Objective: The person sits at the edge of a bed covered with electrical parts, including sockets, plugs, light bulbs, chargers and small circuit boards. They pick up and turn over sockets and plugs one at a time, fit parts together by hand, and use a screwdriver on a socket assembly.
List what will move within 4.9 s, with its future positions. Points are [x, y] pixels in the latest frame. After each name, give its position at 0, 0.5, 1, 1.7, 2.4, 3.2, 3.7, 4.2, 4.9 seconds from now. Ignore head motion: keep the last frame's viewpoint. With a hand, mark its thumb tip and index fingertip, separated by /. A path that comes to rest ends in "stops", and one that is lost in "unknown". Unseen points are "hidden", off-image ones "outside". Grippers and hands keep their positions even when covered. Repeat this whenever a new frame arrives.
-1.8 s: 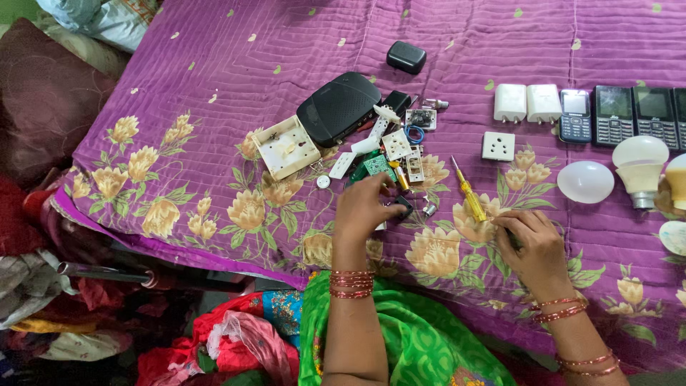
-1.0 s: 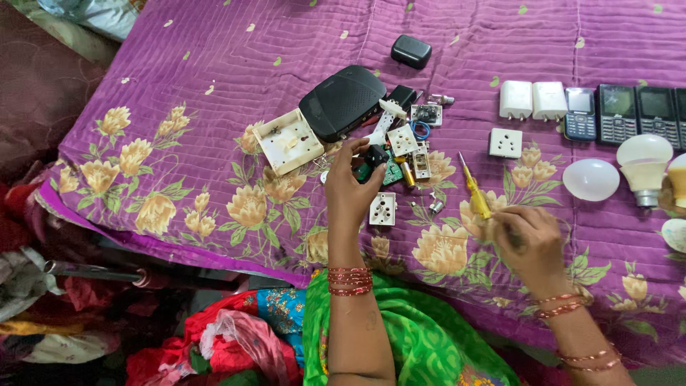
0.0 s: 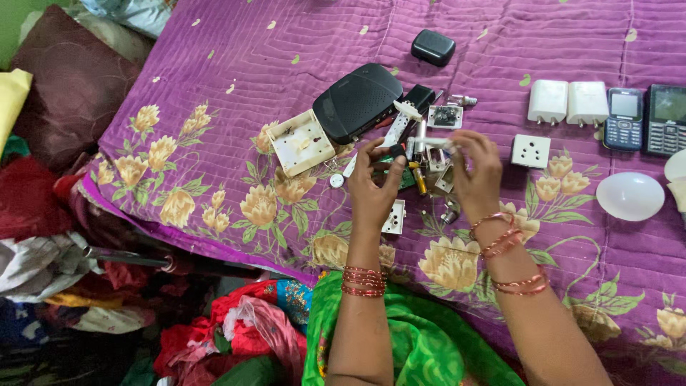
black socket back piece: [392, 153] [457, 210] stops
white socket faceplate: [432, 142] [461, 133] [414, 153] [372, 145] [437, 182] hidden hidden hidden [426, 183]
white rocker switch: hidden hidden hidden hidden [491, 152] [451, 168] [465, 168] [461, 171] [389, 152]
left hand: [404, 158]/[383, 139] [445, 195]/[433, 173] [405, 161]/[397, 143] [370, 158]/[355, 139] [435, 170]/[428, 149] [452, 177]/[451, 150] [457, 182]/[454, 160] [459, 176]/[456, 160] [376, 152]/[377, 144]
right hand: [451, 145]/[450, 140] [482, 139]/[477, 134] [438, 170]/[437, 163] [448, 130]/[452, 128] [498, 173]/[502, 166] [456, 195]/[473, 175] [473, 184]/[476, 165] [469, 187]/[471, 171] [511, 168]/[512, 171]

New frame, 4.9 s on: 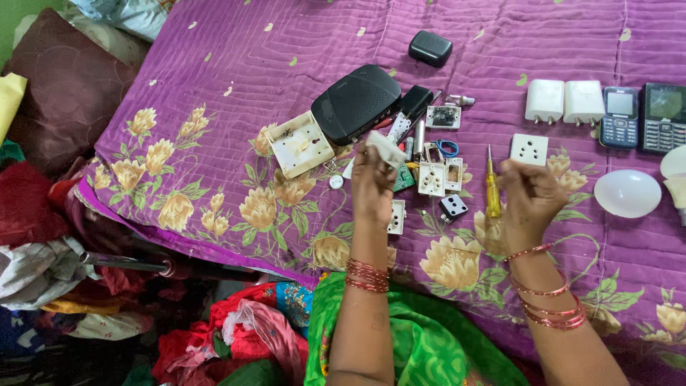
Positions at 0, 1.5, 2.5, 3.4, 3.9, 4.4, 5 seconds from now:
white rocker switch: [386, 150] [390, 168] [437, 163] [437, 163] [442, 163] [439, 164] [463, 169]
white socket with black base: [528, 150] [442, 143] [460, 139] stops
left hand: [372, 151]/[374, 142] [383, 149]/[390, 129] [424, 156]/[430, 138] [434, 160]/[433, 140] [439, 162]/[434, 137] [434, 157]/[431, 140] [467, 162]/[459, 143]
right hand: [506, 165]/[508, 168] [442, 164]/[452, 141] [443, 180]/[445, 177] [450, 179]/[448, 175] [455, 178]/[452, 175] [446, 183]/[460, 160] [459, 189]/[476, 164]

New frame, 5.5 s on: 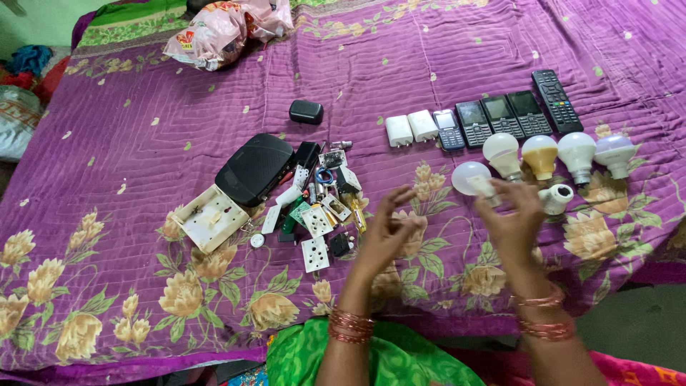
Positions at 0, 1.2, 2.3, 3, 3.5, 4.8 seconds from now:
black socket back piece: [340, 244] [340, 244] [321, 251] [300, 229] [306, 235] [306, 235]
white rocker switch: [485, 190] [505, 205] [499, 218] stops
small metal cylinder: hidden hidden hidden [336, 252] hidden [387, 235]
left hand: [415, 222]/[406, 192] [298, 205]/[295, 196] [330, 268]/[318, 233] [327, 237]/[312, 213] [343, 259]/[344, 246] [376, 239]/[377, 232]
right hand: [479, 194]/[489, 181] [501, 211]/[515, 196] [408, 236]/[408, 229] [407, 234]/[407, 229] [407, 234]/[407, 228] [392, 242]/[388, 230]

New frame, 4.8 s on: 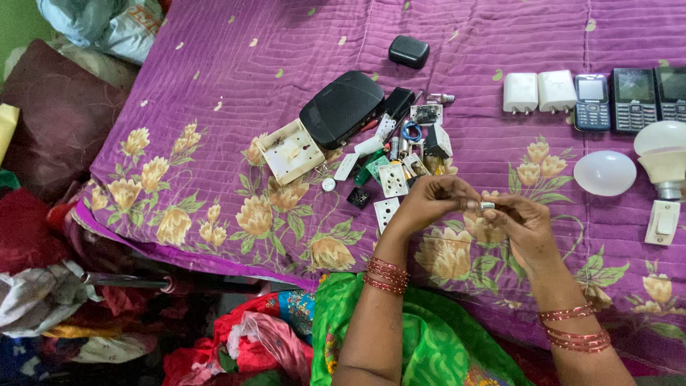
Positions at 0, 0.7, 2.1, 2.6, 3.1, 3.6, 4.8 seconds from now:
white socket faceplate: [393, 179] [393, 179] [393, 179] [393, 179] [402, 157] [497, 196] hidden
small metal cylinder: [487, 205] [483, 188] [461, 172] [461, 172] [461, 172] [461, 172] hidden
left hand: [473, 206]/[476, 199] [405, 181]/[397, 165] [376, 156]/[371, 149] [398, 205]/[388, 162] [413, 184]/[385, 143] [441, 204]/[436, 168] [499, 203]/[514, 180]
right hand: [489, 213]/[488, 199] [487, 204]/[486, 185] [480, 210]/[474, 203] [484, 211]/[478, 203] [481, 210]/[477, 203] [510, 196]/[512, 179] [501, 205]/[501, 192]

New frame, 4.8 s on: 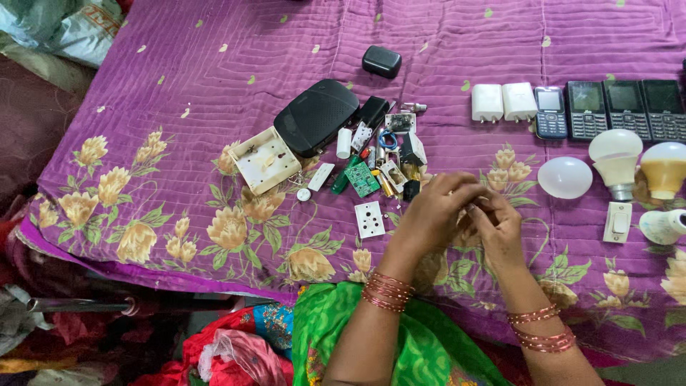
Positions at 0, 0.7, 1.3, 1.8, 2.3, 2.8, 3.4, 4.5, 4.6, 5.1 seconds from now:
black socket back piece: hidden [466, 194] [471, 196] [478, 200] [474, 196] [480, 191] [481, 191] [469, 194] [469, 195] [472, 199]
left hand: [469, 207]/[483, 185] [456, 199]/[476, 167] [462, 208]/[474, 170] [472, 217]/[480, 183] [468, 210]/[478, 176] [470, 206]/[470, 171] [470, 203]/[472, 172] [464, 209]/[473, 178] [465, 212]/[475, 180] [468, 215]/[480, 183]

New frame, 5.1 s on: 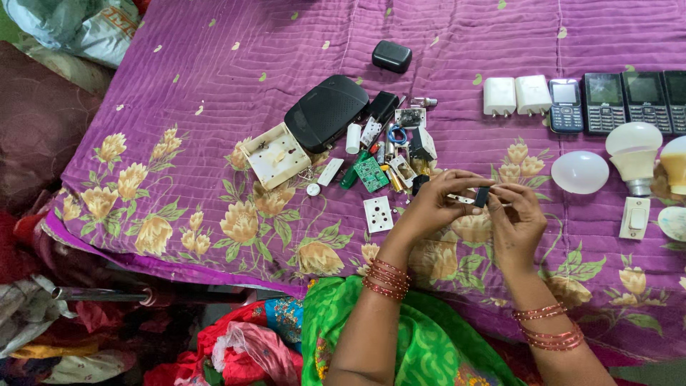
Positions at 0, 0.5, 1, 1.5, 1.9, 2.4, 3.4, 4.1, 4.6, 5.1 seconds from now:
black socket back piece: [481, 197] [482, 199] [397, 160] hidden hidden hidden hidden hidden hidden hidden
white socket faceplate: [463, 198] [460, 199] [457, 190] [460, 184] [460, 184] [460, 184] [460, 184] [460, 184] hidden hidden
white socket plate with blackened back: [411, 118] [411, 118] [411, 118] [411, 118] [447, 134] [471, 183] [480, 194] [488, 191] [485, 188] [482, 189]
left hand: [478, 213]/[490, 180] [478, 214]/[490, 180] [409, 166]/[389, 144] [391, 162]/[385, 148] [409, 163]/[404, 148] [459, 183]/[460, 163] [483, 201]/[471, 192] [484, 196]/[476, 189] [468, 177]/[474, 173] [494, 202]/[481, 164]
right hand: [489, 197]/[491, 191] [492, 195]/[485, 196] [478, 193]/[479, 191] [440, 128]/[434, 121] [470, 140]/[466, 142] [494, 195]/[487, 180] [493, 199]/[491, 188] [500, 193]/[498, 186] [508, 187]/[500, 181] [505, 193]/[501, 192]

